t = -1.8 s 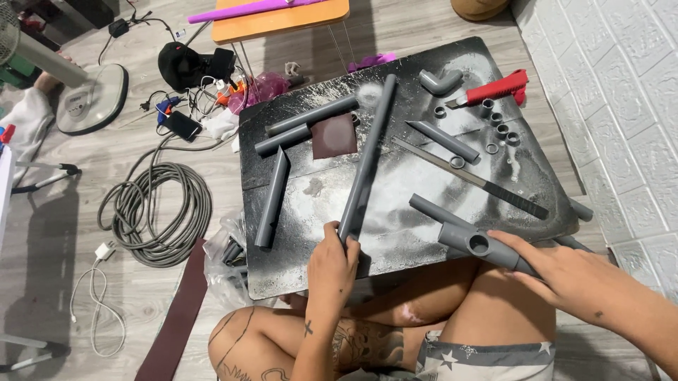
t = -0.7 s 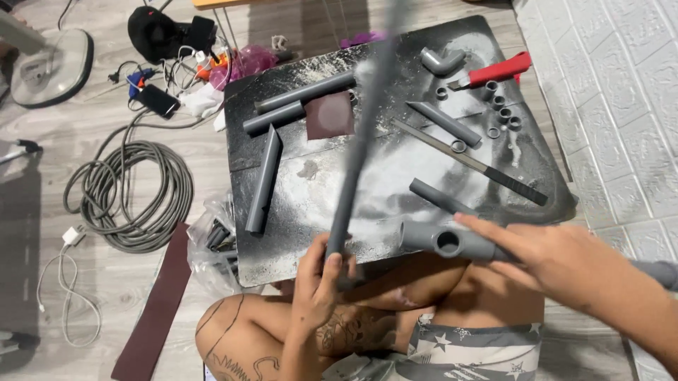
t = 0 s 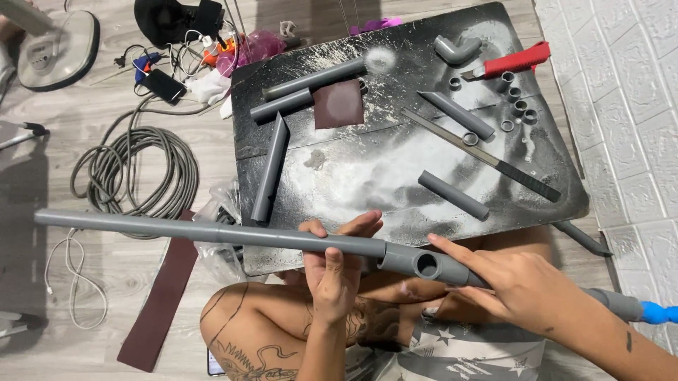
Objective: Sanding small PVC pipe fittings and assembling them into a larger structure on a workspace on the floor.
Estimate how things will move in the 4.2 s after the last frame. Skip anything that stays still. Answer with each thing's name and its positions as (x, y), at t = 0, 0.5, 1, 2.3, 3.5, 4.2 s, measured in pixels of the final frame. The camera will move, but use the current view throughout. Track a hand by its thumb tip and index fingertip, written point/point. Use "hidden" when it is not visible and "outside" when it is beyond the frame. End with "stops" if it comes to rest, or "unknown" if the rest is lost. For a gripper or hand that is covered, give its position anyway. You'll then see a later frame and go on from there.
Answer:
long gray PVC pipe: (212, 232) (225, 216) (213, 226) (225, 217) (285, 140) (295, 190)
gray PVC fitting with side hole: (424, 264) (420, 263) (415, 267) (407, 273) (458, 226) (370, 347)
medium gray PVC pipe: (487, 280) (482, 282) (474, 285) (466, 294) (508, 255) hidden
gray PVC threaded adapter: (620, 306) (616, 311) (606, 312) (596, 320) (631, 321) (536, 371)
blue plastic tap with red handle: (661, 313) (659, 320) (655, 321) (648, 331) (676, 339) (568, 373)
left hand: (333, 247)/(323, 239) (375, 260)/(367, 246) (365, 258)/(373, 252) (349, 256)/(374, 235) (329, 177)/(338, 140) (284, 199)/(288, 172)
right hand: (461, 290)/(435, 234) (458, 291)/(432, 237) (453, 293)/(432, 240) (449, 303)/(425, 242) (479, 258)/(467, 208) (413, 364)/(388, 326)

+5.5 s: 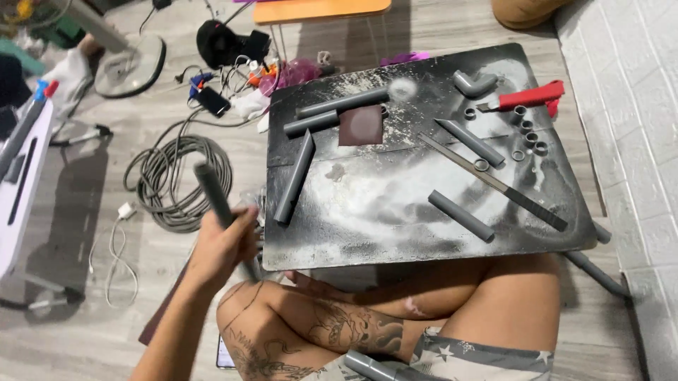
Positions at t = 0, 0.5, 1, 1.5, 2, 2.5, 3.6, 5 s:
long gray PVC pipe: (228, 220) (482, 150) (493, 189) (478, 193) stops
second long gray PVC pipe: hidden (460, 149) (477, 165) (470, 168) (481, 179) stops
gray PVC fitting with side hole: (371, 367) (371, 367) (374, 363) (362, 336) (290, 279) (298, 249) (264, 201) (413, 125)
medium gray PVC pipe: hidden hidden hidden (446, 368) (372, 272) (384, 254) (462, 170) (452, 231)
short gray PVC pipe: hidden hidden hidden outside (434, 268) (460, 255) (541, 193) (512, 239)
blue plastic tap with red handle: hidden hidden hidden outside (555, 317) (570, 238) (663, 206) (597, 269)
left hand: (261, 219)/(258, 242) (456, 193)/(457, 156) (418, 379)/(425, 370) (402, 362)/(397, 342) (352, 282)/(329, 270) (337, 266)/(330, 226) (269, 214)/(259, 193) (421, 227)/(447, 188)

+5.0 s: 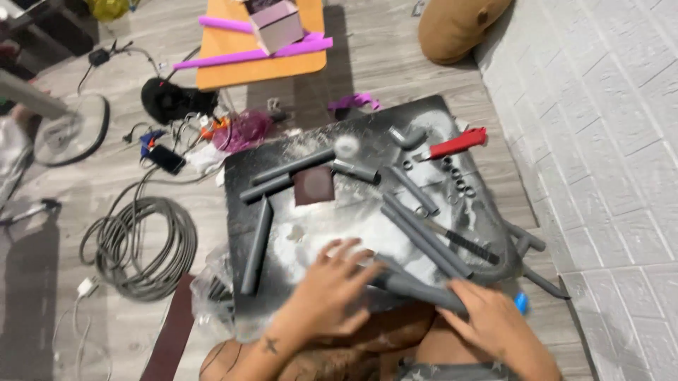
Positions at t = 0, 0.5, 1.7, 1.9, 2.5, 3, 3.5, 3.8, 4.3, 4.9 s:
medium gray PVC pipe: (394, 280) (293, 273) (239, 187) (226, 198) stops
short gray PVC pipe: (440, 297) (359, 254) (397, 329) (375, 287) (318, 201) (250, 147) (275, 142) (265, 156) stops
gray PVC threaded adapter: hidden hidden hidden hidden hidden (426, 217) (399, 290) (347, 298) (304, 298) (318, 337)
blue plastic tap with red handle: (520, 303) (446, 225) (457, 331) (456, 286) (406, 181) (489, 216) (411, 303) (371, 340) (349, 291) (342, 362)
left hand: (359, 293)/(377, 255) (318, 272)/(309, 270) (233, 159)/(216, 166) (243, 202)/(237, 178) (295, 200)/(290, 210) (257, 152)/(241, 146) (275, 131)/(266, 117) (313, 307)/(324, 261) (321, 310)/(311, 297) (332, 363)/(323, 358)
right hand: (444, 309)/(446, 290) (394, 258)/(396, 241) (406, 349)/(405, 333) (396, 304)/(394, 291) (367, 197)/(369, 196) (425, 228)/(428, 210) (393, 309)/(384, 264) (352, 312)/(343, 295) (368, 265)/(360, 241) (338, 327)/(325, 324)

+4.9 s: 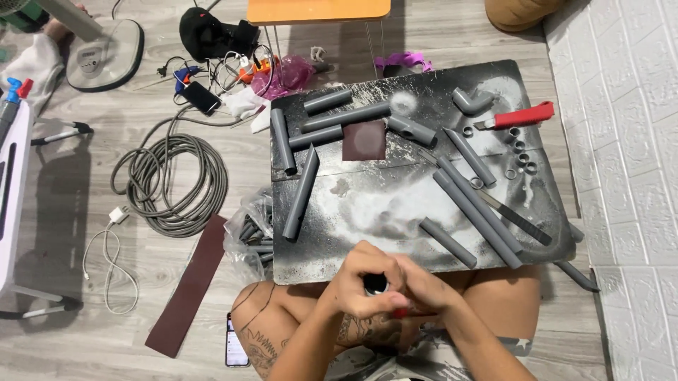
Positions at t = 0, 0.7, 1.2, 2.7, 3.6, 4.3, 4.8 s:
gray PVC threaded adapter: (375, 284) (390, 272) (416, 226) (361, 234) (363, 246) (368, 256) (368, 242)
blue plastic tap with red handle: (399, 309) (408, 273) (413, 252) (402, 229) (407, 242) (414, 260) (413, 243)
left hand: (403, 304)/(391, 300) (418, 264)/(388, 286) (364, 250)/(369, 219) (360, 217)/(356, 234) (359, 230)/(370, 234) (360, 226)/(366, 268) (370, 252)/(372, 232)
right hand: (387, 279)/(373, 275) (375, 323)/(377, 314) (390, 255)/(398, 250) (400, 242)/(399, 217) (407, 250)/(397, 241) (399, 272)/(399, 265) (413, 252)/(412, 240)

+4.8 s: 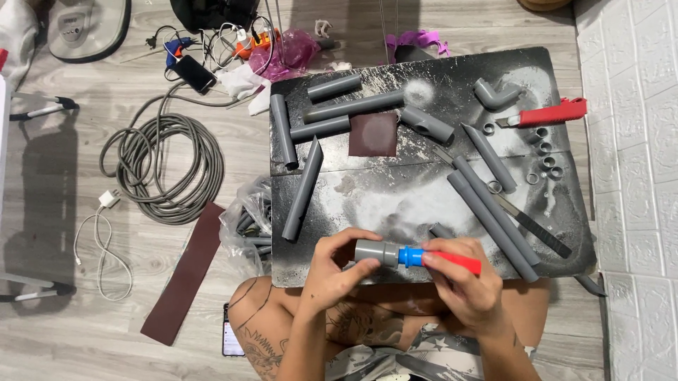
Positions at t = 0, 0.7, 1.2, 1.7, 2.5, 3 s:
gray PVC threaded adapter: (376, 253) (365, 249) (410, 122) (417, 71) (426, 77) (426, 77)
blue plastic tap with red handle: (426, 257) (428, 253) (481, 139) (434, 96) (449, 103) (449, 103)
left hand: (378, 266)/(380, 243) (351, 223)/(377, 245) (419, 143)/(412, 110) (415, 89)/(411, 64) (396, 149)/(394, 128) (261, 248)/(265, 234)
right hand: (424, 266)/(426, 257) (419, 272)/(433, 225) (469, 150)/(479, 115) (433, 108)/(448, 84) (505, 218)/(507, 172) (376, 139)/(387, 113)

